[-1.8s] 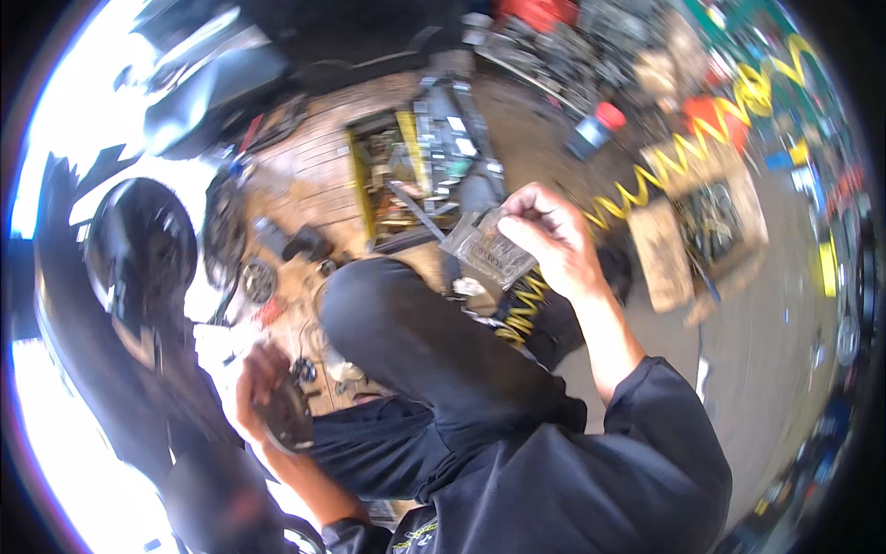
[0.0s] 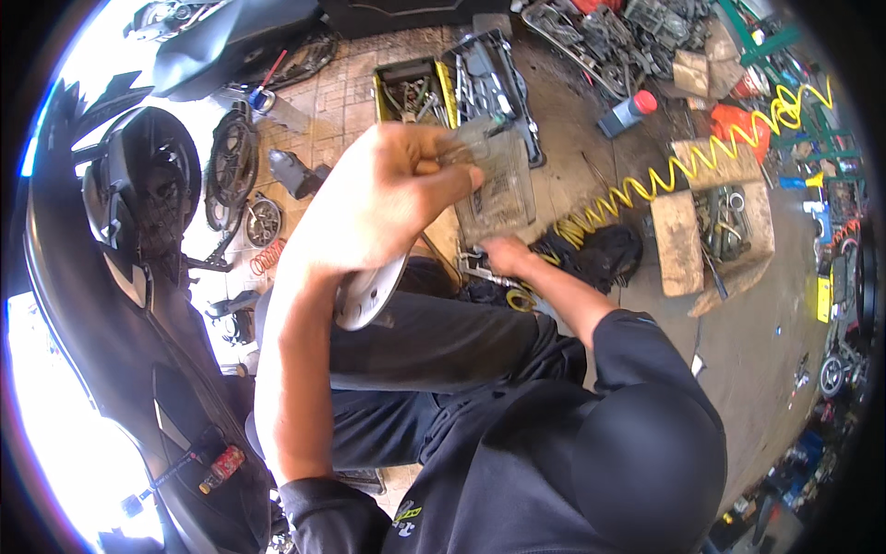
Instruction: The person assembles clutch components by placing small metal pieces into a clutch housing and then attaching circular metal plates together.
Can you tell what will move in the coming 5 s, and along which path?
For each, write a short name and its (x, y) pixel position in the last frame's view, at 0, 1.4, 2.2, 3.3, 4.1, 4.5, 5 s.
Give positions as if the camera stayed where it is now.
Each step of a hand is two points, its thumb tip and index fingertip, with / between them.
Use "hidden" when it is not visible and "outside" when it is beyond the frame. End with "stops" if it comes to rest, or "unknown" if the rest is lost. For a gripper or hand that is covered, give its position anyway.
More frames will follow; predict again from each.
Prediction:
round metal clutch plate with three pins: (368, 288) (247, 416) (248, 410) (242, 406) (255, 392) stops
clear plastic grease packet: (491, 180) (218, 333) (210, 330) (204, 318) (211, 310) stops
left hand: (438, 186)/(426, 193) (209, 342)/(218, 331) (215, 335)/(212, 313) (206, 333)/(217, 314) (217, 322)/(229, 317) (224, 321)/(236, 324) (227, 322)/(243, 336)
right hand: (477, 262)/(462, 245) (197, 263)/(199, 262) (192, 325)/(193, 323) (192, 316)/(188, 313) (192, 313)/(186, 309) stops

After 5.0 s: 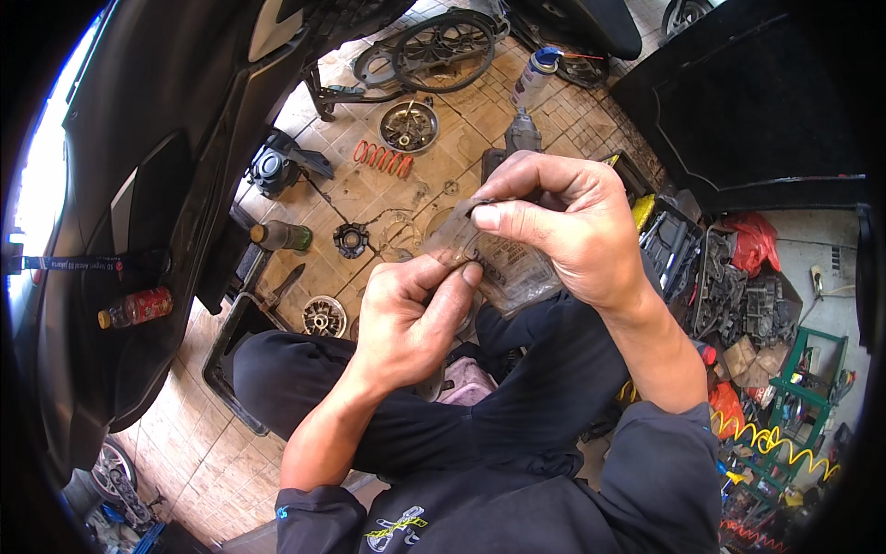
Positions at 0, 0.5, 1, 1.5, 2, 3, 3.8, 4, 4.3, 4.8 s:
round metal clutch plate with three pins: (431, 385) (433, 388) (409, 310) (435, 279) (438, 265) (359, 262) (320, 297) (320, 294) (355, 278) (342, 285)
clear plastic grease packet: (500, 258) (504, 261) (588, 191) hidden hidden hidden hidden hidden hidden hidden
left hand: (474, 271)/(469, 303) (478, 266)/(478, 301) (354, 190)/(421, 185) (456, 272)/(446, 192) (499, 326)/(437, 194) (400, 287)/(342, 165) (260, 307)/(336, 177) (257, 287)/(337, 175) (357, 339)/(363, 186) (315, 301)/(349, 178)
right hand: (483, 217)/(475, 203) (493, 207)/(481, 194) (591, 158)/(593, 116) (511, 260)/(465, 199) (549, 279)/(497, 250) (522, 317)/(462, 298) (437, 282)/(406, 233) (422, 272)/(395, 231) (452, 254)/(434, 229) (421, 260)/(397, 228)

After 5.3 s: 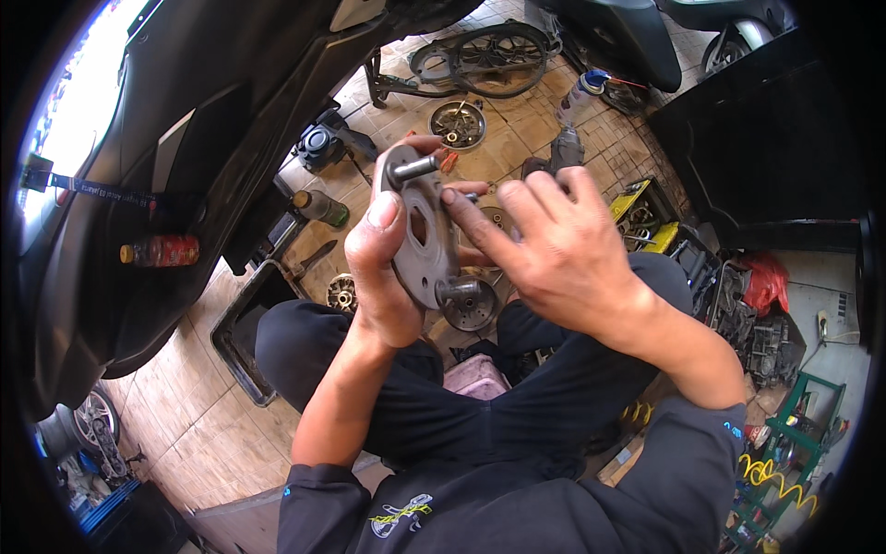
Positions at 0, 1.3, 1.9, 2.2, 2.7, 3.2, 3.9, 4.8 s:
round metal clutch plate with three pins: (419, 229) (399, 206) (448, 229) (439, 207) (470, 249) (483, 247) (269, 216) (198, 337)
left hand: (383, 194)/(429, 135) (340, 158)/(408, 154) (524, 310)/(428, 129) (515, 276)/(412, 128) (514, 315)/(484, 152) (520, 310)/(480, 151) (202, 211)/(277, 152) (145, 342)/(189, 259)
right hand: (498, 244)/(473, 197) (505, 268)/(438, 232) (536, 305)/(503, 261) (550, 259)/(491, 185) (565, 313)/(529, 272) (542, 301)/(514, 254) (543, 275)/(543, 261) (462, 265)/(463, 247)

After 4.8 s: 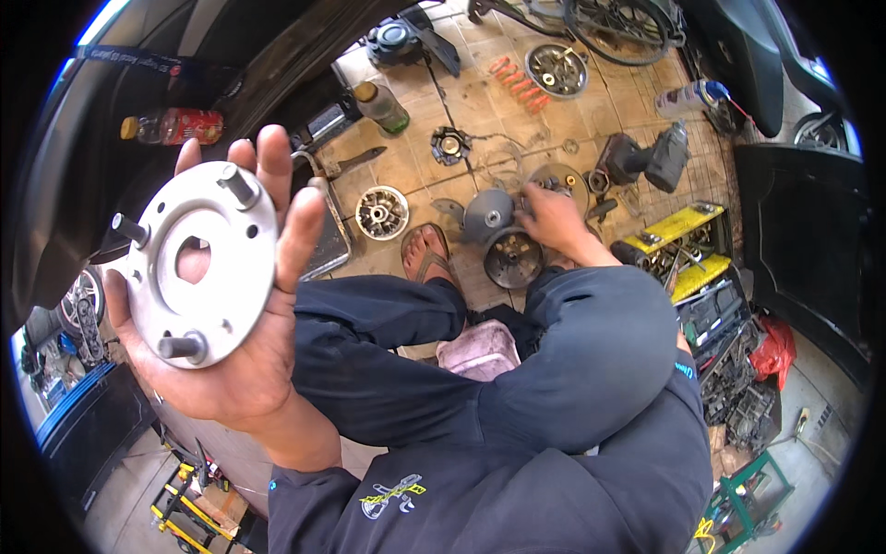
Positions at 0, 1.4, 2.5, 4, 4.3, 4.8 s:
round metal clutch plate with three pins: (197, 263) (513, 282) (500, 299) (349, 228) (400, 234) (434, 229)
curved grey clutch shoe: hidden (626, 315) (572, 294) (277, 205) (324, 210) (351, 205)
left hand: (113, 273)/(205, 141) (432, 214)/(551, 185) (406, 271)/(526, 188) (262, 222)/(279, 182) (324, 215)/(336, 175) (369, 213)/(376, 170)
right hand: (519, 219)/(526, 200) (637, 311)/(657, 208) (591, 281)/(598, 194) (492, 181)/(496, 171) (494, 178)/(496, 167) (542, 76)/(546, 47)

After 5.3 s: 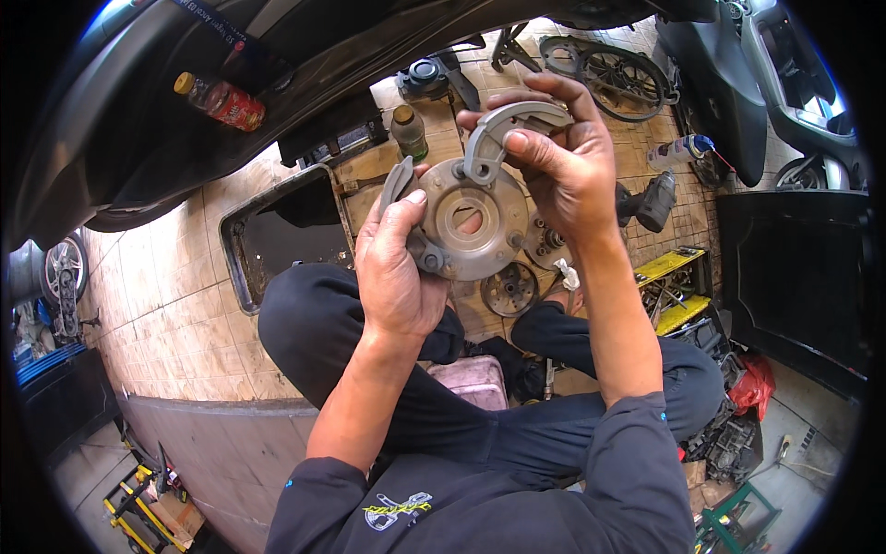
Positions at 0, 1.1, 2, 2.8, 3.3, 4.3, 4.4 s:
round metal clutch plate with three pins: (468, 220) (457, 222) (446, 211) (456, 203) (480, 219) (489, 199) (472, 193)
curved grey clutch shoe: (399, 201) (422, 267) (423, 262) (442, 258) (465, 274) (414, 183) (394, 175)
curved grey clutch shoe: (504, 126) (386, 144) (360, 152) (365, 152) (395, 150) (518, 108) (503, 105)
curved grey clutch shoe: hidden hidden (522, 129) (525, 122) (561, 148) (522, 271) (521, 263)
left hand: (418, 195)/(434, 169) (379, 179)/(408, 164) (370, 181)/(386, 169) (390, 176)/(394, 163) (421, 188)/(414, 162) (451, 202)/(462, 168) (433, 198)/(447, 162)
right hand: (509, 139)/(524, 82) (471, 169)/(473, 144) (552, 121)/(535, 112) (571, 92)/(546, 77) (602, 143)/(601, 107) (535, 256)/(556, 134) (556, 241)/(542, 175)

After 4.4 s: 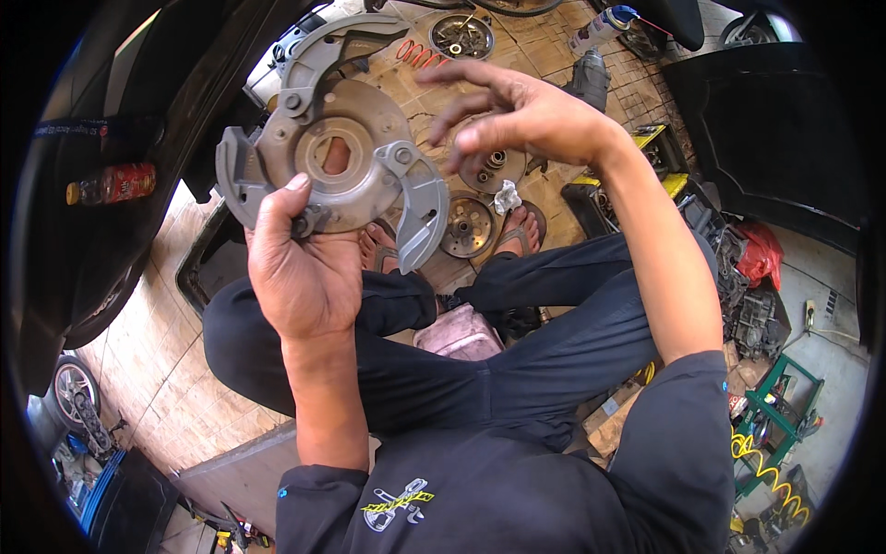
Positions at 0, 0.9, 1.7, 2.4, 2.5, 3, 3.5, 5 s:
round metal clutch plate with three pins: (334, 155) (327, 165) (332, 165) (325, 168) (323, 173) (358, 180) (416, 196) (416, 197)
curved grey clutch shoe: (242, 180) (237, 192) (241, 188) (239, 190) (238, 198) (276, 191) (334, 188) (335, 191)
curved grey clutch shoe: (327, 48) (315, 57) (319, 59) (316, 68) (308, 74) (364, 80) (441, 104) (447, 105)
curved grey clutch shoe: (422, 208) (418, 211) (420, 209) (412, 210) (411, 217) (443, 234) (481, 261) (482, 265)
small black rubber damper ring: hidden hidden hidden hidden hidden hidden (535, 174) (483, 188)
left hand: (288, 183)/(297, 136) (279, 201)/(295, 151) (283, 199)/(294, 148) (295, 197)/(294, 145) (295, 201)/(283, 149) (311, 199)/(330, 163) (373, 201)/(382, 158) (382, 209)/(378, 154)
right hand: (462, 165)/(429, 99) (489, 172)/(508, 176) (521, 159)/(519, 162) (636, 100)/(625, 113) (698, 171)/(706, 182) (710, 215)/(700, 206) (554, 131)/(508, 154) (491, 187)/(485, 187)

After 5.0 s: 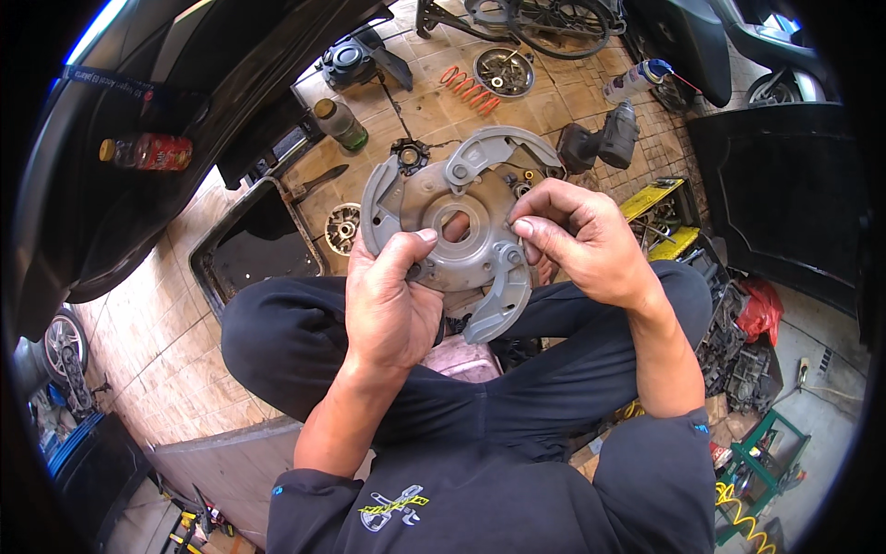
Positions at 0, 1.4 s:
curved grey clutch shoe: (494, 145) (504, 165)
left hand: (423, 233)/(423, 179) (433, 243)/(445, 195)

